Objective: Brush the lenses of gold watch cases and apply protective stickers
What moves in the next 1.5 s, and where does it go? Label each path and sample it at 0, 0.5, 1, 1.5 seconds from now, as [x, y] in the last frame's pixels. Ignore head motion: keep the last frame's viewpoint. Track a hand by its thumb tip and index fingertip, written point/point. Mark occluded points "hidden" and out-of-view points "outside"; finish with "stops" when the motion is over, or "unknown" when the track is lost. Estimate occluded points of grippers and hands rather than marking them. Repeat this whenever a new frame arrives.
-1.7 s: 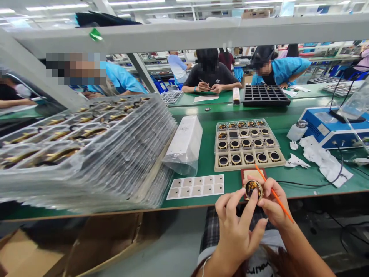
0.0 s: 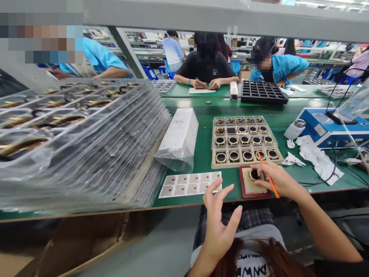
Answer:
orange brush: [269, 175] [266, 178] [263, 178] [231, 197]
left hand: [234, 206]/[233, 189] [233, 204]/[236, 196] [234, 203]/[239, 195] [234, 203]/[236, 203]
right hand: [256, 181]/[259, 179] [255, 183]/[255, 182] [254, 182]/[252, 177] [253, 183]/[246, 169]

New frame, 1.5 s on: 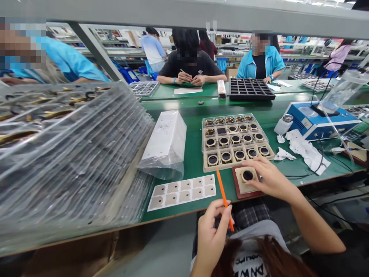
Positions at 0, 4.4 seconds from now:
right hand: [247, 183]/[238, 169] [256, 153]/[248, 164]

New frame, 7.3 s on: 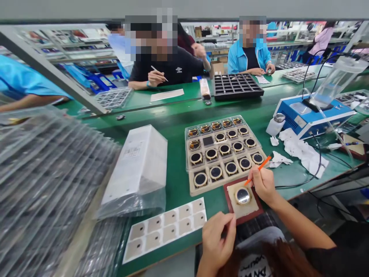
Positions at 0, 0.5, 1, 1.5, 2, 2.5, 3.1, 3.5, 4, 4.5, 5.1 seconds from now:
orange brush: [258, 169] [252, 172] [267, 193] [229, 149] [203, 135] [209, 140] [263, 194] [264, 191] [257, 201] [279, 202] [255, 189]
gold watch case: [243, 196] [243, 196] [243, 196] [222, 150] [210, 139] stops
gold watch case: [194, 145] [194, 145] [194, 145] [194, 145] [194, 145] [192, 155] [233, 202] [240, 200] [234, 201] [260, 210] [244, 192]
left hand: [231, 218]/[237, 221] [232, 220]/[237, 223] [232, 220]/[236, 224] [227, 223]/[232, 229] [230, 229]/[234, 235] [199, 220]/[198, 207] [231, 203]/[226, 191] [235, 207]/[238, 195] [228, 207]/[230, 199] [254, 207]/[241, 198] [203, 220]/[209, 212]
right hand: [255, 168]/[249, 182] [248, 173]/[246, 185] [255, 196]/[247, 195] [215, 160]/[220, 153] [195, 136]/[199, 134] [194, 150]/[199, 148] [241, 202]/[249, 194] [243, 200]/[253, 193] [235, 203]/[245, 202] [269, 230]/[272, 207] [244, 203]/[245, 197]

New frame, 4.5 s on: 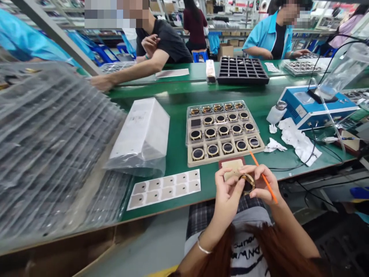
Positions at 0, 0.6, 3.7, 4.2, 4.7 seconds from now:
orange brush: [264, 177] [245, 167] hidden [216, 179] [248, 160]
gold watch case: [247, 182] [234, 170] hidden [234, 172] [234, 172]
left hand: [241, 178]/[231, 172] [195, 183]/[201, 178] unknown
right hand: [251, 196]/[258, 181] [234, 179]/[236, 173] [205, 173]/[207, 164] [187, 198]/[202, 204] [244, 156]/[237, 150]

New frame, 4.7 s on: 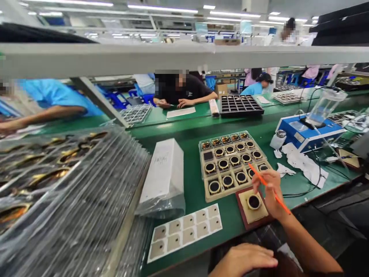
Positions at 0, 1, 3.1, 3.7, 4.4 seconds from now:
orange brush: [270, 189] [263, 179] [211, 145] [267, 206] [271, 206]
gold watch case: [206, 145] [206, 145] [205, 152] [242, 211] [252, 209]
left hand: outside/[275, 264] [230, 222]/[236, 217] unknown
right hand: [266, 185]/[257, 180] [258, 181]/[255, 192] [205, 152]/[207, 147] [250, 209]/[252, 203] [252, 205]/[261, 203]

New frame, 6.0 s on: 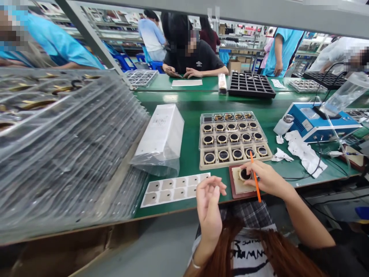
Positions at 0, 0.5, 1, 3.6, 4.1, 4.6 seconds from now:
orange brush: [255, 177] [255, 178] [225, 185] hidden [257, 202] [271, 206]
left hand: [216, 188]/[216, 181] [219, 188]/[221, 182] [226, 188]/[229, 193] unknown
right hand: [245, 182]/[248, 178] [244, 185]/[247, 178] [236, 175]/[227, 154] [237, 148]/[232, 150] [251, 201]/[247, 194] [262, 197]/[255, 192]

